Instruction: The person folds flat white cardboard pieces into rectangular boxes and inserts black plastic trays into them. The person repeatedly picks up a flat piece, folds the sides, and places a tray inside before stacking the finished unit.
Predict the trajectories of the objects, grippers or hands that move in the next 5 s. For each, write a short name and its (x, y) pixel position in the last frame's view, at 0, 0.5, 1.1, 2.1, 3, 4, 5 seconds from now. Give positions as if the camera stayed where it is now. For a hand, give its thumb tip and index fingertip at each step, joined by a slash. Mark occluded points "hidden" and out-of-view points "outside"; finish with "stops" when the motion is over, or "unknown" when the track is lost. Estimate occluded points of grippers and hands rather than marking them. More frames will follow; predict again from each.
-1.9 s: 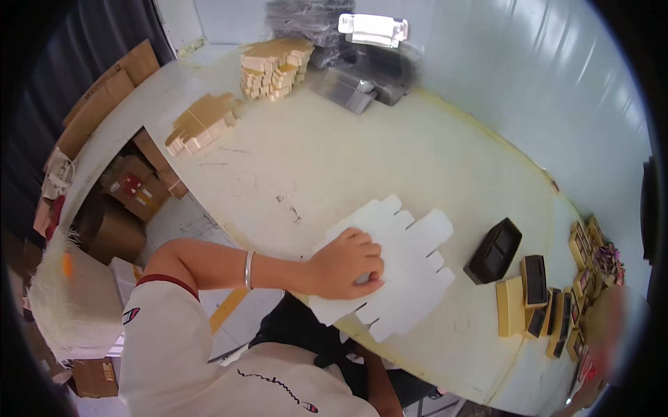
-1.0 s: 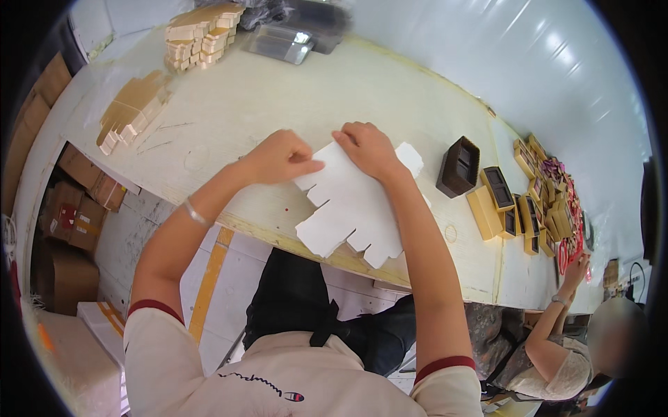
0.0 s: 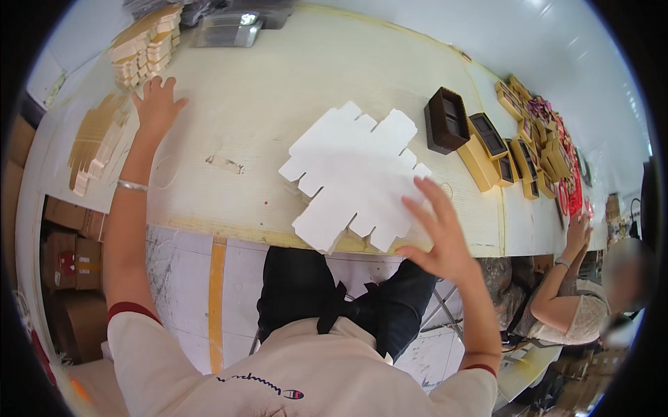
stack of flat white box blanks: (353, 179) (329, 126) (326, 98) (331, 105) stops
white and gold cardboard box: hidden hidden (326, 92) (392, 204) (395, 209) (387, 216) (383, 215)
left hand: (191, 91)/(178, 86) (307, 177)/(311, 135) (296, 137)/(301, 122) (380, 221)/(379, 215) (392, 228)/(388, 212) (368, 253)/(381, 239) (359, 217)/(385, 203)
right hand: (396, 236)/(402, 191) (331, 189)/(338, 154) (359, 140)/(360, 123) (410, 231)/(414, 217) (402, 234)/(404, 225) (404, 243)/(406, 233) (387, 253)/(386, 247)

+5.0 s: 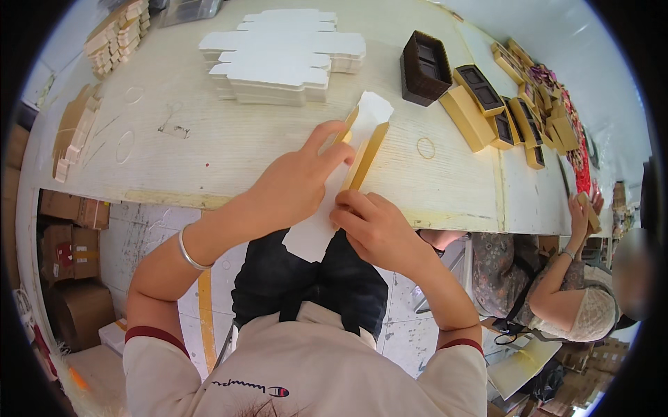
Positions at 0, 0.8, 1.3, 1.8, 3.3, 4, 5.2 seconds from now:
left hand: (314, 178)/(343, 161) (346, 215)/(337, 206) (348, 203)/(347, 180) (345, 216)/(340, 207) (321, 228)/(325, 207) (331, 219)/(329, 212) (338, 221)/(332, 214)
right hand: (351, 223)/(347, 214) (357, 225)/(353, 203) (356, 207)/(361, 193) (357, 217)/(354, 206) (353, 219)/(365, 202) (354, 223)/(351, 215) (354, 222)/(346, 211)

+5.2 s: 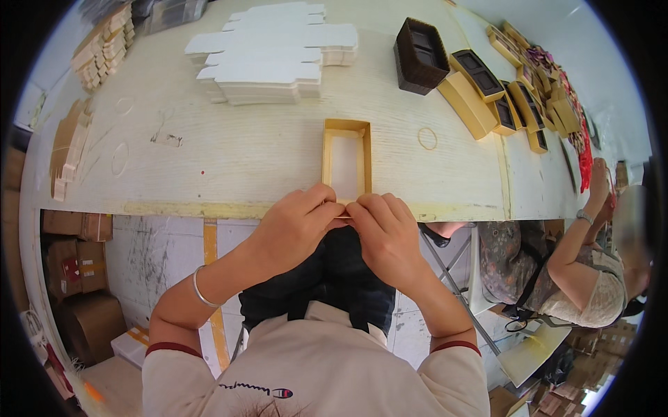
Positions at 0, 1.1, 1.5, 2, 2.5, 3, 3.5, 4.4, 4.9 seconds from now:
white and gold cardboard box: (347, 167) (350, 180) (342, 180) (354, 199) (338, 173) (335, 168) (483, 165) (504, 174) (504, 174)
black plastic tray: (424, 46) (425, 43) (476, 11) (366, 182) (339, 167) (335, 162) (492, 160) (511, 170) (511, 170)
left hand: (342, 219)/(335, 212) (336, 210)/(337, 146) (331, 206)/(329, 141) (328, 210)/(342, 146) (347, 217)/(356, 144) (342, 211)/(344, 148) (270, 107)/(266, 65) (250, 75)/(253, 62) (252, 57)/(245, 56)
right hand: (358, 219)/(350, 208) (426, 76)/(429, 72) (477, 39)/(487, 54) (424, 176)/(414, 185) (375, 215)/(355, 175) (345, 232)/(349, 181) (493, 205)/(499, 170) (424, 180)/(426, 155) (428, 179)/(429, 154)

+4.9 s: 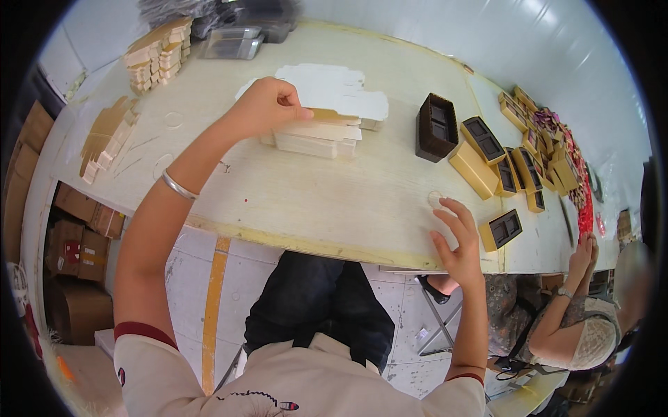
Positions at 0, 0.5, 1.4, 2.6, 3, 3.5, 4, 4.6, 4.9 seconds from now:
white and gold cardboard box: (314, 96) (352, 230) (348, 218) (352, 229) (359, 228) (364, 224) (366, 219) (368, 215) (370, 213)
left hand: (303, 113)/(296, 110) (352, 275)/(358, 264) (346, 258)/(334, 240) (339, 253)/(342, 229) (348, 254)/(349, 227) (345, 264)/(347, 251) (357, 259)/(351, 253) (357, 252)/(361, 227) (359, 246)/(357, 235)
right hand: (433, 235)/(435, 214) (386, 278)/(385, 257) (364, 253)/(364, 247) (359, 248)/(362, 241) (366, 256)/(368, 241) (362, 265)/(372, 257) (369, 285)/(364, 252) (370, 254)/(375, 240) (369, 255)/(372, 240)

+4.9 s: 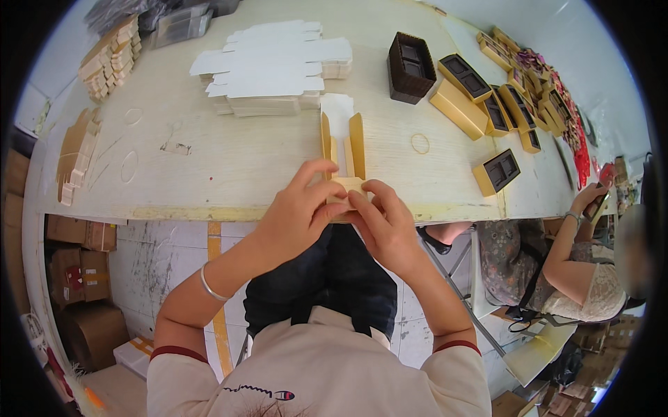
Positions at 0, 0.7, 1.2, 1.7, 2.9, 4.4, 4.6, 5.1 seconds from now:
white and gold cardboard box: (343, 167) (342, 159) (330, 167) (328, 163) (331, 167) (347, 188) (350, 188) (341, 177)
black plastic tray: hidden hidden hidden hidden (414, 60) (378, 177) (358, 177) (343, 171)
left hand: (339, 206)/(335, 194) (323, 198)/(327, 179) (321, 217)/(313, 204) (333, 207)/(335, 199) (324, 219)/(331, 189) (322, 205)/(343, 146) (321, 202)/(346, 150) (345, 217)/(355, 151)
right hand: (353, 214)/(353, 197) (374, 196)/(373, 184) (358, 214)/(353, 196) (365, 222)/(349, 201) (355, 206)/(351, 200) (424, 167)/(410, 173) (399, 186)/(395, 174) (369, 209)/(363, 181)

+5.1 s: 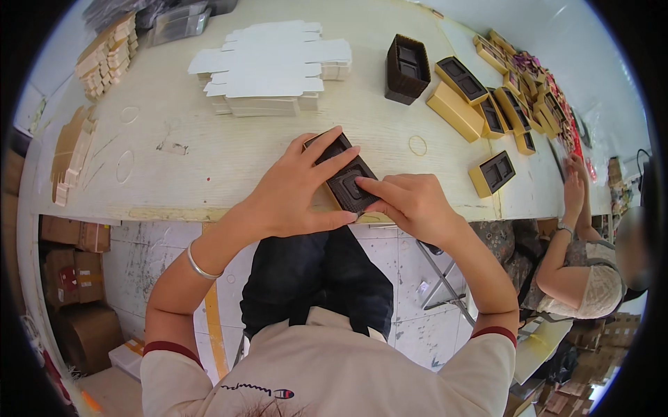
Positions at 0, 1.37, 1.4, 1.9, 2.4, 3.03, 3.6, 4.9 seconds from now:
white and gold cardboard box: (340, 177) (510, 151) (520, 152) (514, 159) stops
white and gold cardboard box: hidden (269, 56) (268, 56) (338, 89) (332, 174) (325, 168) (319, 212) (330, 178)
black plastic tray: (342, 172) (518, 149) (528, 151) (518, 158) stops
left hand: (343, 217)/(354, 152) (277, 118)/(273, 82) (274, 110)/(271, 77) (290, 151)/(308, 136) (333, 222)/(328, 206) (322, 208)/(302, 198) (301, 173)/(315, 158) (308, 201)/(301, 194)
right hand: (368, 210)/(361, 182) (509, 177)/(517, 154) (517, 175)/(524, 154) (442, 181)/(458, 149) (367, 225)/(364, 204) (354, 209)/(359, 202) (348, 258)/(348, 241) (361, 177)/(357, 167)

